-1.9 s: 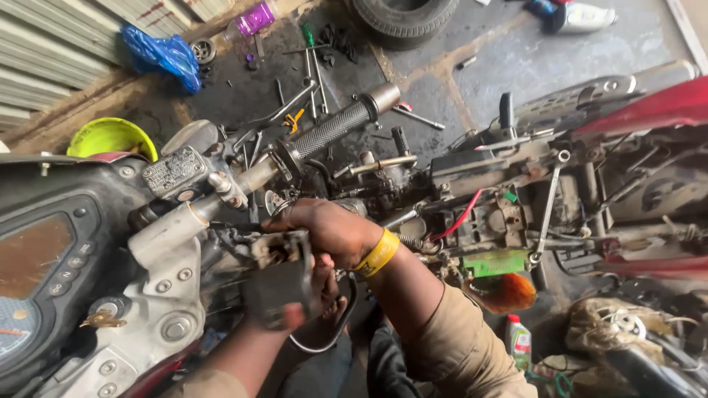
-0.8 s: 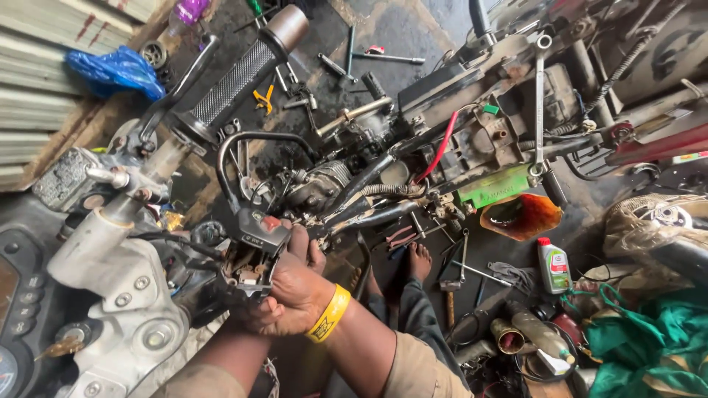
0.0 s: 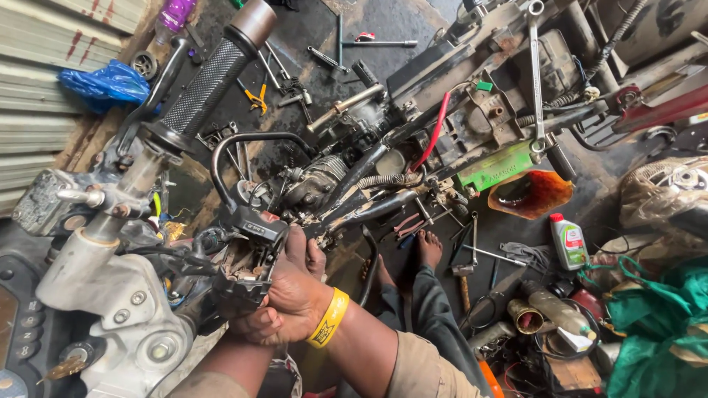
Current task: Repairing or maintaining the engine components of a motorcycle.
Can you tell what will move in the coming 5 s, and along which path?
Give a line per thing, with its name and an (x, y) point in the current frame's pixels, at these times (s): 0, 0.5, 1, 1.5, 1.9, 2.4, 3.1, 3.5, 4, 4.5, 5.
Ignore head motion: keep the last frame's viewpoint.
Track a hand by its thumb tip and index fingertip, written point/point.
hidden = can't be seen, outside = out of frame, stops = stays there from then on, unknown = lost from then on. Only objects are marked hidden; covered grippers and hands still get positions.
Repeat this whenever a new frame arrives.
black handlebar switch housing with cable: (248, 259) (248, 254) (245, 258) (175, 374) (192, 364) (178, 341) outside (137, 393) (128, 390) (150, 357) outside
left hand: (261, 304)/(262, 215) (273, 313)/(268, 211) (267, 312)/(267, 212) (283, 236)/(263, 229) (293, 245)/(279, 235) (288, 312)/(276, 295) outside/(123, 385) (160, 393)/(121, 381) (159, 387)/(93, 372) (137, 353)/(159, 339) outside/(122, 362)
right hand: (246, 248)/(235, 272) (239, 265)/(234, 270) (239, 268)/(255, 285) (184, 319)/(180, 334) (184, 300)/(203, 310) (164, 294)/(167, 304) (180, 347)/(138, 317) (184, 315)/(171, 309) (174, 350)/(165, 314) (130, 317)/(121, 294) (122, 336)/(135, 325)

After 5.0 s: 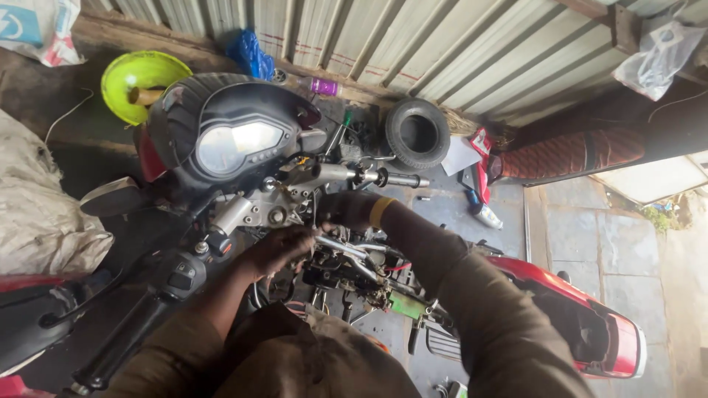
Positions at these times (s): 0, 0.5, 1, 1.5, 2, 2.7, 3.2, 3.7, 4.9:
black handlebar switch housing with cable: (301, 243) (309, 240) (306, 235) (302, 228) (307, 237) (310, 232) (307, 245) (288, 251) (290, 259)
left hand: (303, 234)/(319, 228) (298, 219)/(309, 224) (322, 233)/(327, 227) (285, 217)/(306, 221) (324, 235)/(323, 234) (298, 222)/(313, 227) (309, 239)/(314, 248) (291, 233)/(309, 235) (297, 251)/(302, 252)
right hand: (322, 219)/(316, 219) (317, 215)/(312, 208) (326, 236)/(320, 221) (314, 203)/(310, 199) (325, 228)/(324, 222) (321, 214)/(318, 200) (328, 231)/(319, 233) (314, 224)/(309, 217) (329, 240)/(316, 235)

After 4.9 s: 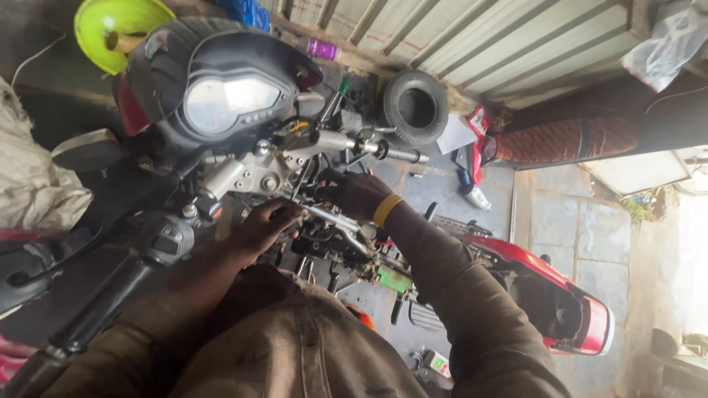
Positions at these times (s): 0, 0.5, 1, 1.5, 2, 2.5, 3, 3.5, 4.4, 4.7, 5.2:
black handlebar switch housing with cable: (288, 221) (299, 221) (298, 222) (297, 218) (300, 219) (300, 214) (311, 216) (316, 226) (314, 223) (312, 220) (313, 212)
left hand: (296, 213)/(300, 215) (305, 205)/(312, 212) (302, 206)/(304, 219) (301, 201)/(305, 213) (300, 202)/(304, 211) (302, 200)/(305, 209) (305, 199)/(308, 211) (323, 199)/(321, 209) (309, 196)/(303, 208) (307, 196)/(303, 206) (300, 191)/(309, 197)
right hand: (330, 204)/(316, 198) (316, 219)/(308, 204) (318, 210)/(314, 199) (323, 222)/(318, 189) (331, 220)/(320, 191) (326, 221)/(317, 188) (330, 214)/(325, 189) (338, 209)/(331, 201) (412, 270)/(418, 261) (373, 276)/(375, 263) (317, 196)/(314, 189)

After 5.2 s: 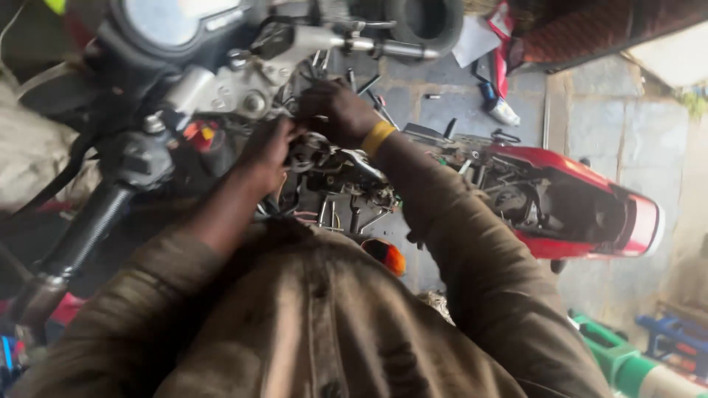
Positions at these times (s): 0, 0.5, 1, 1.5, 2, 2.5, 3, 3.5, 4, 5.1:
black handlebar switch housing with cable: (305, 149) (303, 154) (278, 136) (271, 132) (276, 120) (290, 109) (293, 109) (273, 136) (301, 134) (306, 119)
left hand: (288, 127)/(299, 132) (288, 120)/(298, 127) (291, 148)/(285, 121) (271, 142)/(271, 108) (285, 134)/(289, 96) (302, 122)/(300, 78) (310, 121)/(297, 104) (296, 135)/(293, 121) (312, 134)/(305, 128) (313, 120)/(312, 106)
right hand: (301, 129)/(297, 121) (306, 123)/(300, 117) (302, 119)/(296, 116) (305, 107)/(299, 105) (307, 104)/(302, 103) (324, 112)/(311, 96) (322, 116)/(316, 95) (333, 125)/(327, 122) (326, 130)/(322, 117) (418, 264)/(418, 261)

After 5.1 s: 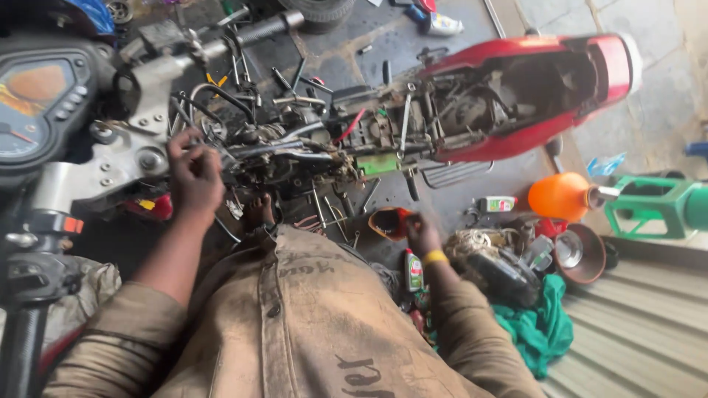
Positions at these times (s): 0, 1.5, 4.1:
black handlebar switch housing with cable: (206, 157) (283, 126) hidden
left hand: (213, 154)/(203, 142) (300, 126)/(298, 137) unknown
right hand: (405, 221)/(406, 218) (372, 340)/(370, 336) (300, 202)/(299, 198)

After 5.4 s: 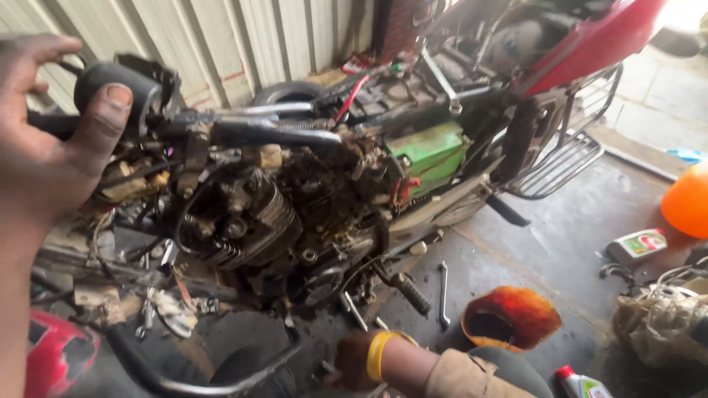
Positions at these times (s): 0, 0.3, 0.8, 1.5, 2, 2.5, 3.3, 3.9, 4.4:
black handlebar switch housing with cable: (127, 94) (146, 106) stops
pliers with pinkish-red handles: (332, 376) (320, 314) (380, 180) (381, 179) (373, 182) (349, 188) (344, 209) (342, 240) hidden
left hand: (115, 128)/(74, 80) (114, 149)/(86, 92) (320, 180)/(301, 114) (311, 174)/(299, 117) (312, 172)/(302, 117) (313, 179)/(307, 121) (313, 192)/(315, 128) (287, 192)/(292, 132) (242, 136)/(224, 89)
right hand: (327, 383)/(327, 377) (331, 370)/(348, 357) (397, 263)/(375, 255) (364, 229)/(363, 210) (354, 221)/(358, 203) (339, 234)/(343, 225) (338, 236)/(350, 229) (409, 195)/(404, 193) (429, 194)/(420, 192)

